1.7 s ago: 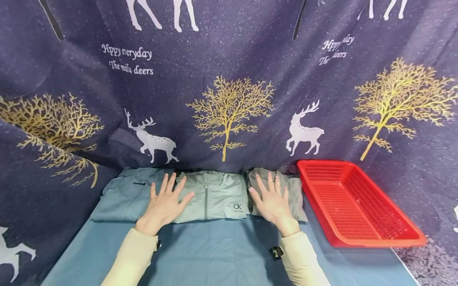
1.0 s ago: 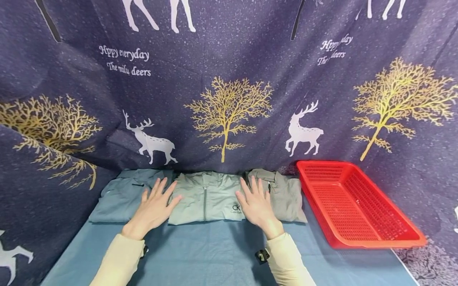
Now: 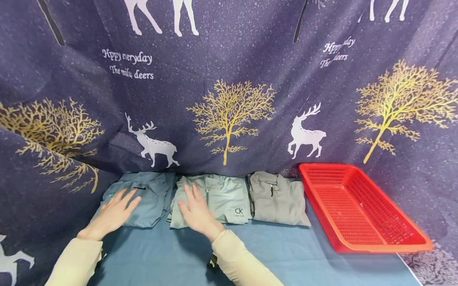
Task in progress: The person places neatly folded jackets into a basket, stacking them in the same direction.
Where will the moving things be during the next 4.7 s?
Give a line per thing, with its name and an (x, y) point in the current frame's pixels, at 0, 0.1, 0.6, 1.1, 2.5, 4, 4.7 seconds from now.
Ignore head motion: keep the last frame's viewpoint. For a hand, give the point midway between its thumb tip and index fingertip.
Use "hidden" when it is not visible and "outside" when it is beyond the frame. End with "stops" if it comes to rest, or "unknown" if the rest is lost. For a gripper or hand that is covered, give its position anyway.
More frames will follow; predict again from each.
folded blue jacket: (140, 200) (140, 200) (140, 200) (137, 199) (132, 210) (213, 202) (276, 199)
left hand: (136, 194) (132, 194) (118, 195) (119, 194) (116, 207) (194, 191) (251, 191)
right hand: (181, 192) (175, 192) (160, 190) (156, 194) (156, 201) (235, 187) (295, 186)

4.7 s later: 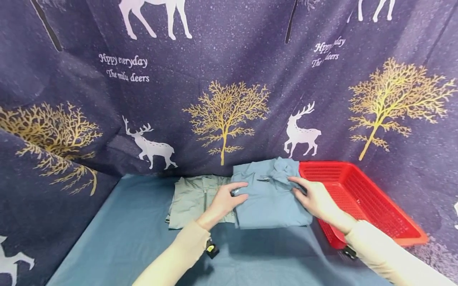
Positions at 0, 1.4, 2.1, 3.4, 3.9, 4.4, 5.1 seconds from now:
folded blue jacket: (270, 195) (347, 182) (354, 209) (348, 212) stops
left hand: (247, 190) (325, 183) unknown
right hand: (290, 184) (368, 166) (360, 196) (357, 191) (332, 173) (297, 174) (245, 182)

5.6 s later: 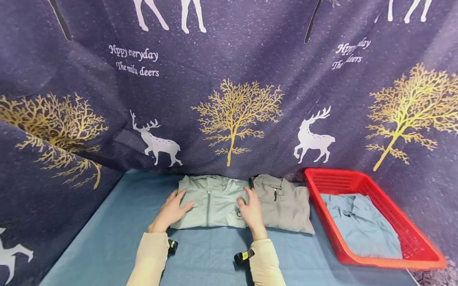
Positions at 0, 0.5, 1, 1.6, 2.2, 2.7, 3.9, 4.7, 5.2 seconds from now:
folded pale green jacket: (211, 202) (211, 203) (210, 215) (208, 216) (206, 217) (208, 216) (224, 206) (256, 198) (305, 194)
left hand: (187, 196) (188, 198) (190, 203) (188, 208) (185, 210) (184, 208) (198, 195) (230, 185) (276, 179)
right hand: (241, 193) (238, 199) (232, 206) (232, 211) (227, 211) (234, 208) (252, 194) (284, 186) (334, 180)

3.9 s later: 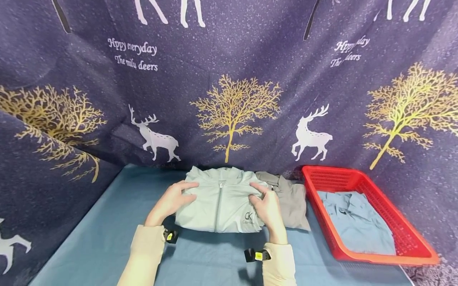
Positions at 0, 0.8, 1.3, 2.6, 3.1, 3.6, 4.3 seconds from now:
folded pale green jacket: (221, 201) (252, 194) (301, 190) (364, 219) stops
left hand: (196, 191) (227, 181) (273, 175) unknown
right hand: (250, 190) (281, 182) (330, 177) (382, 204) (380, 219) (377, 210) (332, 184)

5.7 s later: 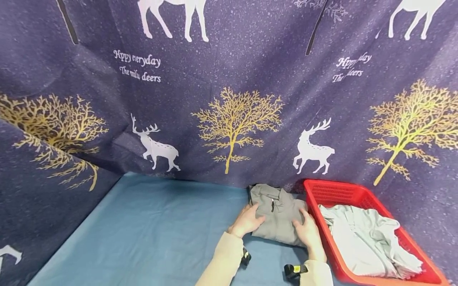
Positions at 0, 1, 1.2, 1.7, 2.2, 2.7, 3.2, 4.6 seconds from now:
folded gray jacket: (278, 215) (272, 223) (269, 219) (263, 210) (266, 206) (278, 206) (302, 215) hidden
left hand: (262, 212) (258, 215) (254, 212) (248, 204) (250, 198) (261, 200) (284, 206) unknown
right hand: (297, 215) (287, 215) (285, 211) (281, 203) (286, 198) (299, 198) (325, 205) unknown

